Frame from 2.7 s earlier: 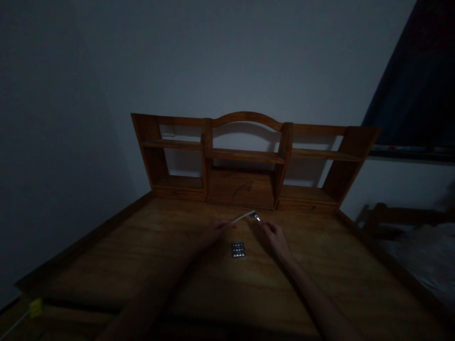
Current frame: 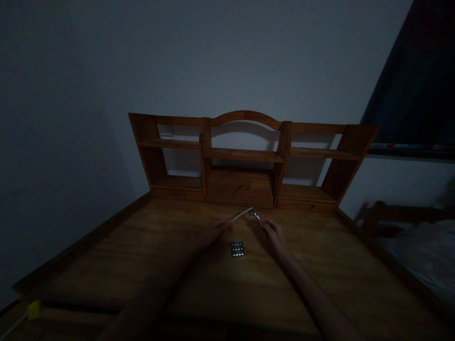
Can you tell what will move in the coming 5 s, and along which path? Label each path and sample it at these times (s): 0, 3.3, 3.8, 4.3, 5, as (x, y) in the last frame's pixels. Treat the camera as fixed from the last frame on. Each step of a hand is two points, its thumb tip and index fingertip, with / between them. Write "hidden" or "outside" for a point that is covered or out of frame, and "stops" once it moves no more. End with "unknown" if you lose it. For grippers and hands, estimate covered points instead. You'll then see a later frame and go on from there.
right hand: (262, 221)/(257, 225) (257, 223)/(256, 225) (252, 229)/(254, 228) stops

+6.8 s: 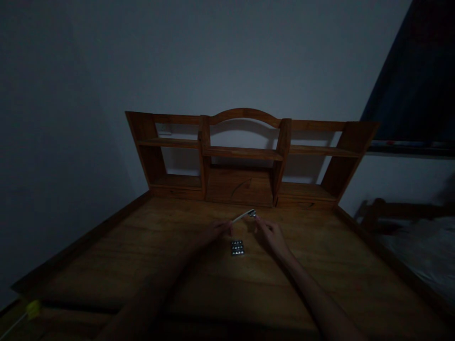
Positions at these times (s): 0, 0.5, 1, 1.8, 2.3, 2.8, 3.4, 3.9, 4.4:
right hand: (259, 219)/(256, 232) (260, 219)/(260, 231) (262, 216)/(266, 233) stops

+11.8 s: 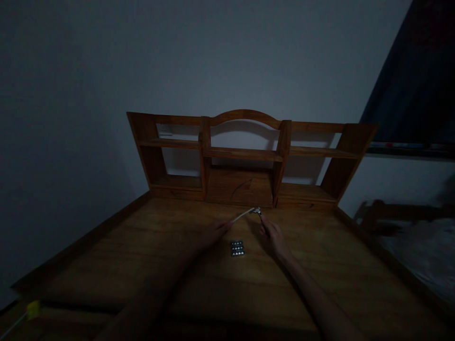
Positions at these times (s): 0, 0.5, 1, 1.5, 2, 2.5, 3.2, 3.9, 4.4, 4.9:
right hand: (264, 218)/(265, 232) (263, 219)/(263, 232) (263, 223)/(260, 219) (259, 224)/(258, 224) (260, 223)/(259, 221) stops

